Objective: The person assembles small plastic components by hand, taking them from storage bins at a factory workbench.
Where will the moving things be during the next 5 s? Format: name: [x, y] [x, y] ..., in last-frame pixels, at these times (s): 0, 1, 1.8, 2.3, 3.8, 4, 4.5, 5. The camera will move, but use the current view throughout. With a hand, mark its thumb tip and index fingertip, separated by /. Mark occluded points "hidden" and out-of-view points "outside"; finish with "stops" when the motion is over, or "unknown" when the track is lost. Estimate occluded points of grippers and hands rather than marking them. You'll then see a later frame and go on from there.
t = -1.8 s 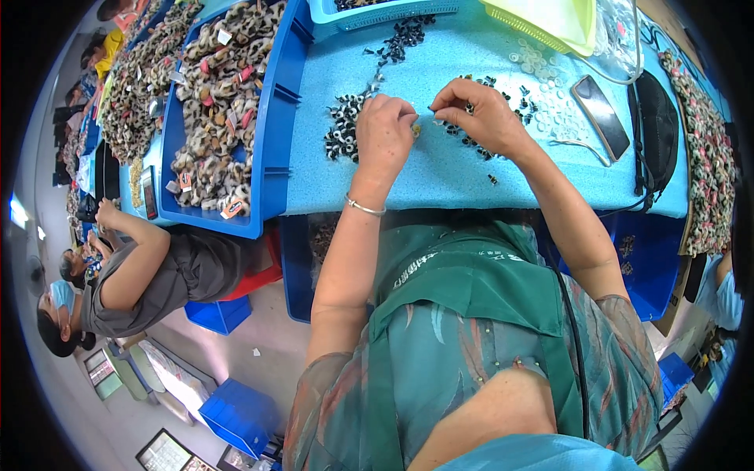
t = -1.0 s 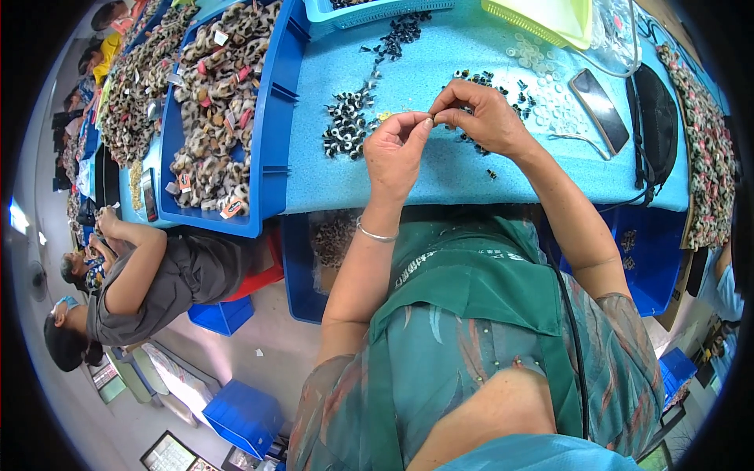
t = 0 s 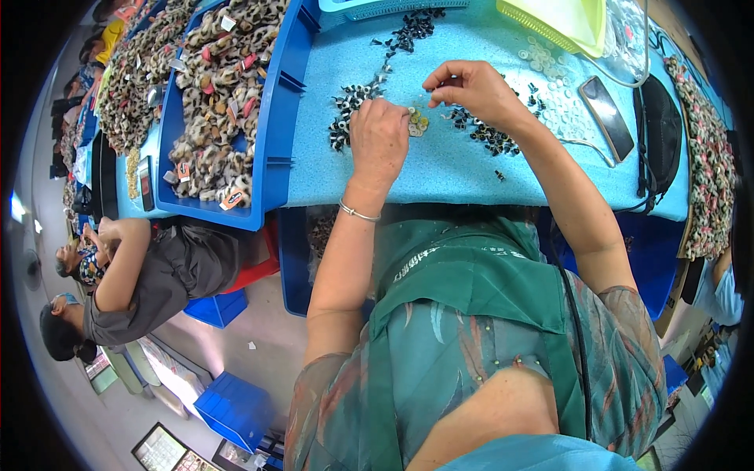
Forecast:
black plastic toy eye: [428, 92] [440, 133] hidden hidden hidden hidden hidden hidden
black plastic toy eye: hidden hidden [403, 59] [428, 111] hidden hidden hidden hidden
black plastic toy eye: hidden hidden hidden hidden hidden [426, 81] [441, 119] [450, 120]
left hand: [407, 118]/[404, 115] [433, 132]/[437, 136] [408, 109]/[407, 105] [417, 105]/[417, 99] [420, 125]/[418, 120] [421, 122]/[418, 120] [421, 115]/[419, 114] [424, 116]/[419, 114]
right hand: [435, 90]/[429, 86] [448, 135]/[451, 126] [409, 61]/[412, 52] [439, 117]/[438, 109] [416, 66]/[410, 63] [435, 80]/[431, 75] [448, 122]/[445, 116] [458, 125]/[455, 117]

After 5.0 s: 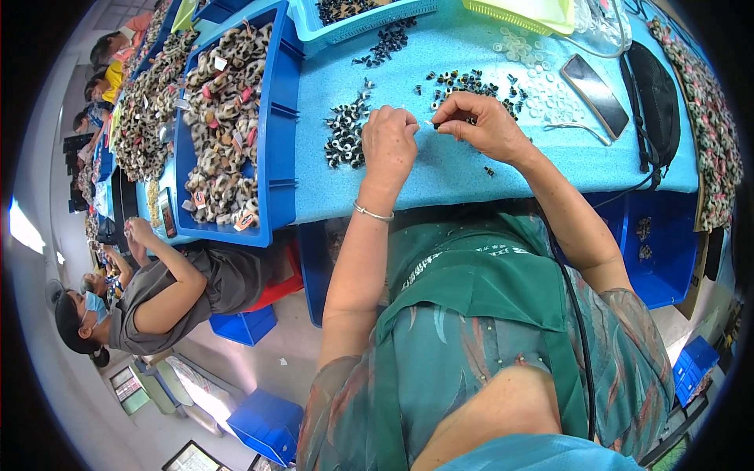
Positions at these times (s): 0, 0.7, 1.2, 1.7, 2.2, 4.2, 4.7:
small yellow ring: [416, 128] [427, 133] [431, 139] hidden hidden hidden hidden
left hand: [414, 125]/[409, 123] [425, 128]/[426, 126] [424, 134]/[431, 134] [412, 140]/[408, 135] [397, 136]/[394, 131] [404, 149]/[401, 145] [404, 145]/[401, 142]
right hand: [443, 129]/[439, 121] [444, 138]/[441, 134] [443, 139]/[441, 131] [432, 83]/[431, 80] [391, 67]/[394, 63] [386, 59]/[391, 53] [405, 84]/[408, 80]

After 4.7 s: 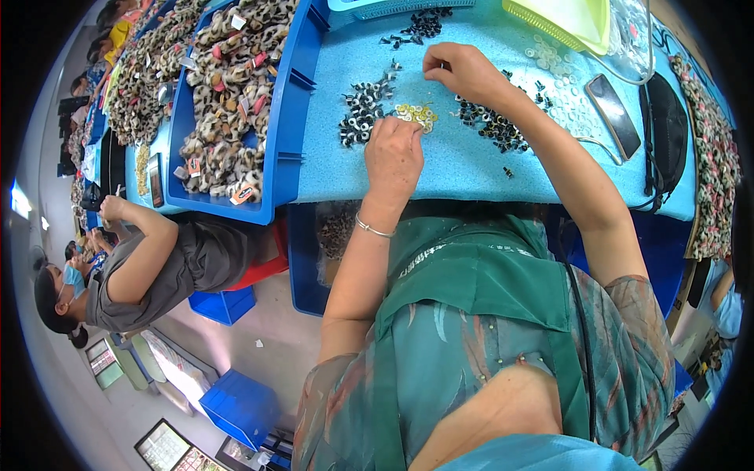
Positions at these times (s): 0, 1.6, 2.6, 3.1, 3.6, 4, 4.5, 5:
small yellow ring: hidden hidden hidden [404, 108] [405, 110] [403, 112] [402, 107] [423, 118]
left hand: [420, 133]/[418, 129] [433, 133]/[431, 131] [429, 118]/[426, 109] [397, 115]/[400, 110] [403, 114]/[403, 108] [402, 116]/[402, 109] [403, 113]/[397, 101] [412, 115]/[414, 105]
right hand: [431, 71]/[433, 68] [471, 86]/[471, 83] [429, 76]/[418, 70] [404, 100]/[407, 88] [419, 88]/[416, 82] [411, 77]/[407, 68] [426, 111]/[421, 106] [436, 122]/[427, 115]

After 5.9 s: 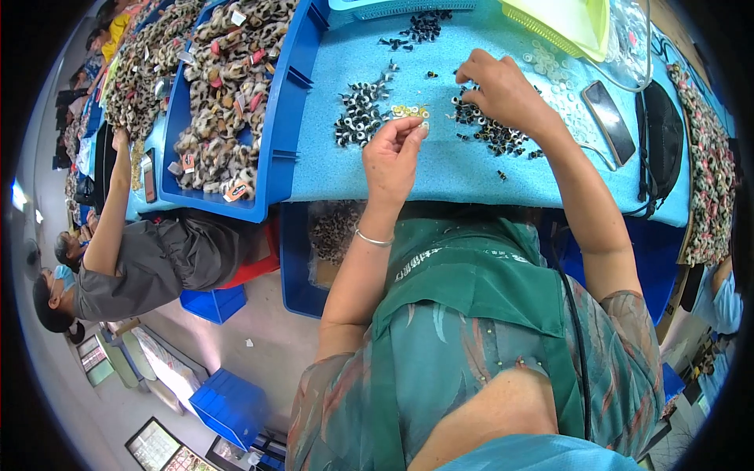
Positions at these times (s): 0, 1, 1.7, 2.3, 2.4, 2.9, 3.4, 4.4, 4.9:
black plastic toy eye: hidden [432, 77] [446, 126] hidden hidden hidden hidden hidden hidden
black plastic toy eye: hidden hidden hidden hidden hidden [429, 60] [448, 116] hidden hidden
left hand: [424, 129]/[421, 121] [412, 107]/[408, 105] [435, 125]/[439, 125] [426, 136]/[421, 133] [419, 134]/[416, 128] [424, 116]/[422, 113] [431, 115]/[426, 113] [421, 118]/[417, 115] [425, 114]/[421, 110]
right hand: [469, 86]/[465, 78] [439, 78]/[439, 74] [450, 133]/[450, 121] [452, 67]/[457, 59] [442, 42]/[446, 32] [434, 60]/[433, 57] [453, 122]/[451, 112] [457, 99]/[457, 90] [432, 63]/[435, 60]

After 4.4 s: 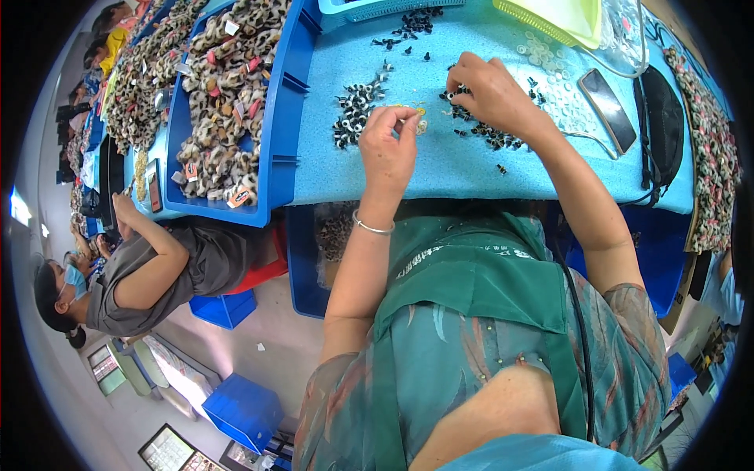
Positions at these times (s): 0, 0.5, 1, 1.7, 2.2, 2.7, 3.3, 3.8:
black plastic toy eye: hidden [419, 47] [432, 107] [432, 109] [430, 113] hidden hidden hidden
black plastic toy eye: hidden hidden [418, 48] [418, 48] [418, 48] [418, 48] [421, 113] [432, 119]
left hand: [417, 117]/[414, 114] [422, 112]/[417, 109] [423, 105]/[419, 104] [429, 112]/[424, 108] [430, 116]/[428, 115] [415, 108]/[413, 97] [414, 107]/[414, 104] [425, 121]/[426, 117]
right hand: [452, 96]/[452, 87] [426, 61]/[429, 58] [442, 107]/[436, 101] [442, 108]/[437, 102] [437, 115]/[435, 105] [428, 49]/[422, 42] [428, 114]/[427, 110] [441, 126]/[438, 113]

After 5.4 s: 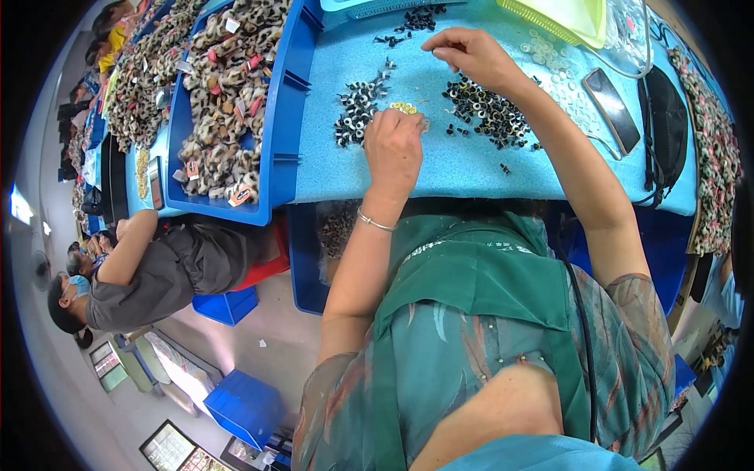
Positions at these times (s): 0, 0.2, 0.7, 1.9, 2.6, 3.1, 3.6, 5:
black plastic toy eye: [426, 49] [443, 84] [432, 118] [446, 98] [477, 78] hidden hidden hidden
small yellow ring: hidden hidden [415, 112] [446, 100] [475, 82] hidden hidden hidden
left hand: [419, 125]/[419, 118] [418, 127]/[417, 122] [408, 109]/[408, 106] [417, 106]/[416, 98] [433, 118]/[432, 112] [443, 125]/[440, 123] [423, 108]/[418, 103] [442, 136]/[451, 136]
right hand: [436, 54]/[427, 47] [446, 85]/[442, 78] [432, 126]/[437, 117] [443, 106]/[452, 97] [475, 89]/[479, 77] [460, 69]/[458, 57] [418, 43]/[424, 40] [450, 140]/[458, 128]

